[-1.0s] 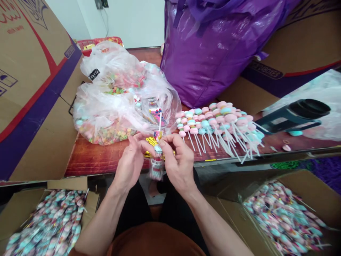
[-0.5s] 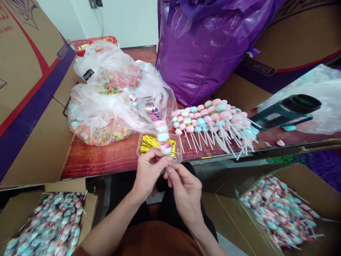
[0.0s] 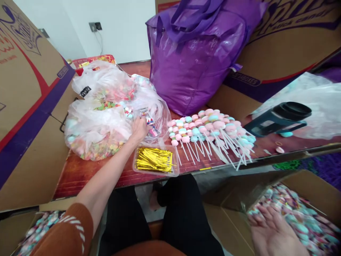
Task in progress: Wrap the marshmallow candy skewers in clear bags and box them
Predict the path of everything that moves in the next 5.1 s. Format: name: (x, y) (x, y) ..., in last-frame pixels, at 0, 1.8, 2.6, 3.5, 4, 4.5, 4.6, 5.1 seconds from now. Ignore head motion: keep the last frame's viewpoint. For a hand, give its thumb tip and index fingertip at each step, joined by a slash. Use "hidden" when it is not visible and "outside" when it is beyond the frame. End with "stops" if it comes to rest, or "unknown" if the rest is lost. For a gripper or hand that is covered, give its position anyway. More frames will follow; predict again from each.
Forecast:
clear printed candy bag: hidden (153, 154) (148, 143) (150, 149) (148, 149) (148, 146) stops
pastel marshmallow skewer: hidden hidden (181, 139) (169, 159) (166, 158) (163, 157) (160, 155) (151, 146)
right hand: (267, 206)/(267, 208) (174, 151)/(174, 164) (192, 155)/(189, 154) (187, 172)/(184, 172) (184, 172)/(180, 174) (178, 169)/(176, 174) (176, 168)/(173, 174) (166, 161)/(168, 166)

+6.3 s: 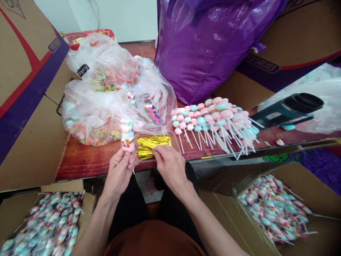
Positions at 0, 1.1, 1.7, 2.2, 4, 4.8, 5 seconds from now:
clear printed candy bag: (127, 134) (158, 126) (164, 128) (156, 125) hidden hidden hidden
pastel marshmallow skewer: (127, 137) (157, 129) (163, 131) (155, 128) hidden hidden hidden
clear printed candy bag: hidden hidden hidden hidden (142, 102) (160, 138) (160, 142)
left hand: (133, 151)/(136, 146) (154, 145)/(151, 146) (158, 144)/(156, 148) (158, 144)/(153, 145) (147, 101)/(145, 102) (165, 135)/(160, 134) (167, 135)/(162, 141)
right hand: (155, 152)/(152, 157) (156, 146)/(155, 149) (160, 148)/(161, 153) (165, 149)/(155, 148) unknown

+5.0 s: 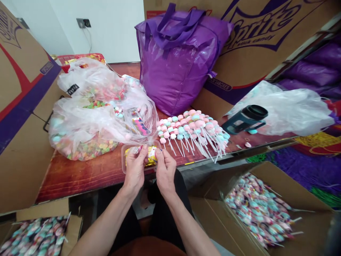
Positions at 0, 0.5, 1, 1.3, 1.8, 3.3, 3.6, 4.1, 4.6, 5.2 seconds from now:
clear printed candy bag: (144, 151) (144, 149) (136, 142) (136, 143) (134, 144) hidden (160, 124) (160, 125) (160, 131) (159, 132)
pink marshmallow skewer: hidden hidden (169, 132) (163, 149) (158, 151) (165, 131) stops
left hand: (149, 145)/(146, 151) (139, 141)/(136, 146) (128, 135)/(128, 139) (127, 136)/(128, 139) (125, 137)/(126, 140) unknown
right hand: (158, 149)/(156, 159) (168, 142)/(167, 150) (174, 144)/(171, 143) (177, 165)/(173, 164) (177, 164)/(173, 164) (176, 142)/(173, 141) (177, 140)/(172, 140) (177, 140)/(172, 140) (175, 139)/(170, 139) (172, 137)/(167, 137)

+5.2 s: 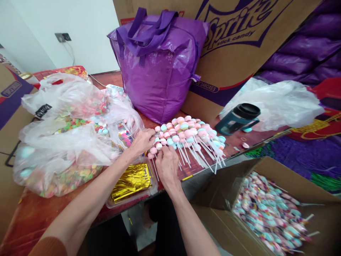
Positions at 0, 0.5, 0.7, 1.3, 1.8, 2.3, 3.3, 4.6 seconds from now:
clear printed candy bag: (148, 146) (141, 136) (135, 134) (131, 145) (128, 149) (125, 151) (123, 159) (122, 162)
white and pastel marshmallow skewer: (158, 141) (159, 140) (159, 147) (152, 162) (148, 164) (143, 166) (138, 172) (135, 172)
left hand: (153, 137)/(154, 141) (142, 123)/(140, 130) (128, 125)/(127, 130) (123, 135)/(126, 140) (127, 143)/(130, 147) (133, 152)/(135, 155) (127, 155)/(132, 158) (130, 160)/(134, 163)
right hand: (163, 151)/(158, 150) (167, 153)/(161, 153) (169, 164)/(164, 162) (170, 178)/(163, 176) (165, 179)/(158, 176) (160, 181)/(155, 181) (157, 186)/(153, 189) (151, 186)/(144, 187)

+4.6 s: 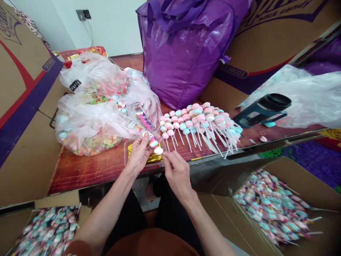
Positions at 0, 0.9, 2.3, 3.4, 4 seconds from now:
clear printed candy bag: (142, 134) (142, 135) (144, 138) (126, 141) (116, 143)
white and pastel marshmallow skewer: (153, 143) (152, 144) (150, 144) (126, 141) (117, 146)
left hand: (150, 132)/(152, 136) (148, 133)/(150, 138) (149, 135)/(152, 139) (143, 151)/(146, 151) (121, 157)/(121, 158)
right hand: (166, 155)/(159, 157) (164, 156)/(159, 158) (161, 154)/(159, 157) (143, 156)/(142, 160) (147, 152)/(144, 155)

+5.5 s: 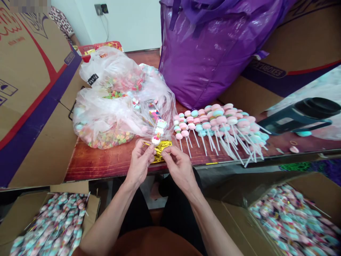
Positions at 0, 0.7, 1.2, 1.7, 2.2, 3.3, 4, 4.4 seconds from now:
clear printed candy bag: (158, 132) (170, 140) (166, 136) (179, 132) (193, 151) hidden hidden hidden
white and pastel marshmallow skewer: (158, 134) (170, 141) (166, 137) (179, 134) (194, 151) hidden hidden hidden
gold twist tie: (159, 149) (167, 158) (164, 152) (176, 150) hidden hidden hidden hidden
clear printed candy bag: hidden hidden hidden hidden hidden (153, 112) (171, 127) (161, 134)
left hand: (157, 145)/(151, 148) (166, 154)/(162, 156) (165, 151)/(161, 151) (176, 148)/(173, 148) (191, 146)/(189, 161) (154, 107)/(153, 106) (179, 133)/(173, 132) (168, 137)/(162, 135)
right hand: (163, 152)/(161, 157) (165, 155)/(167, 158) (169, 154)/(166, 155) (181, 153)/(176, 154) (203, 153)/(197, 159) (232, 180)/(226, 179) (180, 134)/(177, 133) (174, 140)/(173, 148)

